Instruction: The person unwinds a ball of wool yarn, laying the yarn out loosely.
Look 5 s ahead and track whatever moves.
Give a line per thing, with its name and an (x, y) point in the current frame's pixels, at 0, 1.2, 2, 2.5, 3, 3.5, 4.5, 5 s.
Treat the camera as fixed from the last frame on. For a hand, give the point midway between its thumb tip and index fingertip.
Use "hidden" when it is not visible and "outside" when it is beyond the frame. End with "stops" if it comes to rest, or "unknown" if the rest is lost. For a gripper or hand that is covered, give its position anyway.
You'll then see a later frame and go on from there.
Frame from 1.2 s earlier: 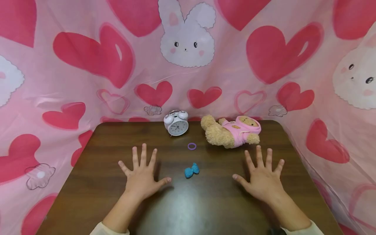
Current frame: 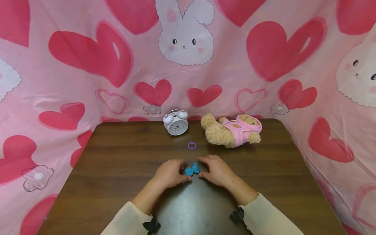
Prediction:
small ball of blue yarn: (192, 170) (192, 168) (197, 161) (199, 162) (196, 161) (194, 156) (188, 157) (185, 162)
left hand: (189, 173) (189, 170) (193, 163) (195, 165) (194, 163) (190, 159) (183, 161) (180, 164)
right hand: (198, 168) (197, 169) (199, 162) (199, 162) (200, 162) (204, 159) (214, 157) (219, 155)

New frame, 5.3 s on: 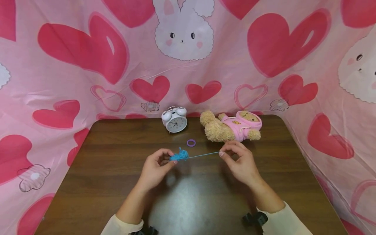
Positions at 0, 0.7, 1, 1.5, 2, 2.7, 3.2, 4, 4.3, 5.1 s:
small ball of blue yarn: (180, 156) (174, 157) (171, 161) (160, 157) (155, 155) (140, 148) (134, 151) (129, 157) (124, 160) (108, 160)
left hand: (174, 161) (168, 162) (166, 163) (155, 161) (148, 158) (138, 149) (132, 151) (125, 153) (121, 154) (100, 154)
right hand: (221, 154) (231, 153) (238, 150) (253, 148) (264, 148) (268, 151) (283, 153) (290, 154) (294, 153) (304, 154)

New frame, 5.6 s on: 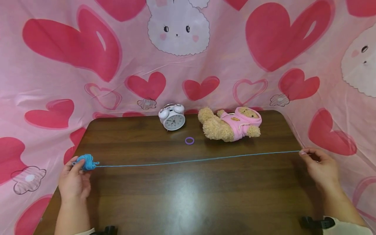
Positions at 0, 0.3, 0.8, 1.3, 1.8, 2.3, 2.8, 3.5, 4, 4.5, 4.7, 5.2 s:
small ball of blue yarn: (86, 163) (91, 161) (101, 157) (103, 157) (101, 158) (100, 158) (103, 156) (126, 151) (143, 149) (158, 147) (164, 148) (174, 148)
left hand: (78, 158) (82, 158) (93, 153) (96, 152) (95, 153) (94, 153) (96, 152) (120, 147) (138, 145) (154, 143) (160, 143) (171, 143)
right hand: (304, 153) (298, 156) (289, 161) (296, 162) (300, 164) (299, 167) (294, 159) (257, 154) (236, 152) (216, 155) (208, 155) (191, 160)

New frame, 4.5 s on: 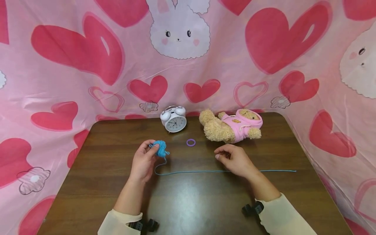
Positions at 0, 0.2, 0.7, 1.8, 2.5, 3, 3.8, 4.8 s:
small ball of blue yarn: (160, 148) (165, 149) (175, 149) (179, 148) (170, 150) (162, 148) (149, 150) (136, 152)
left hand: (156, 145) (161, 144) (172, 144) (176, 144) (166, 145) (158, 145) (144, 146) (130, 148)
right hand: (217, 156) (209, 157) (192, 162) (190, 162) (204, 157) (213, 156) (229, 155) (258, 156)

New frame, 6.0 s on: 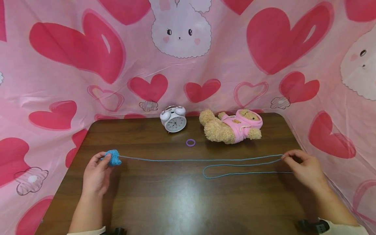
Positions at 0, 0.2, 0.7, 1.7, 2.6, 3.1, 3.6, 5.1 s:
small ball of blue yarn: (113, 157) (109, 159) (97, 161) (96, 160) (101, 158) (110, 156) (124, 154) (168, 150)
left hand: (106, 154) (101, 156) (89, 158) (87, 158) (93, 156) (103, 153) (117, 151) (165, 145)
right hand: (287, 157) (291, 158) (298, 163) (303, 173) (303, 167) (286, 161) (264, 156) (208, 154)

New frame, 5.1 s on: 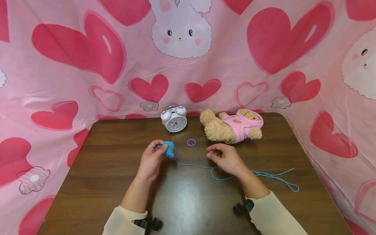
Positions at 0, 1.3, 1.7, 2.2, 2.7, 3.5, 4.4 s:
small ball of blue yarn: (169, 149) (180, 152) (174, 152) (166, 151) (157, 151) (143, 152) (128, 155)
left hand: (165, 145) (177, 148) (172, 147) (163, 147) (153, 147) (138, 149) (122, 152)
right hand: (208, 154) (191, 156) (197, 157) (204, 156) (212, 155) (228, 156) (250, 158)

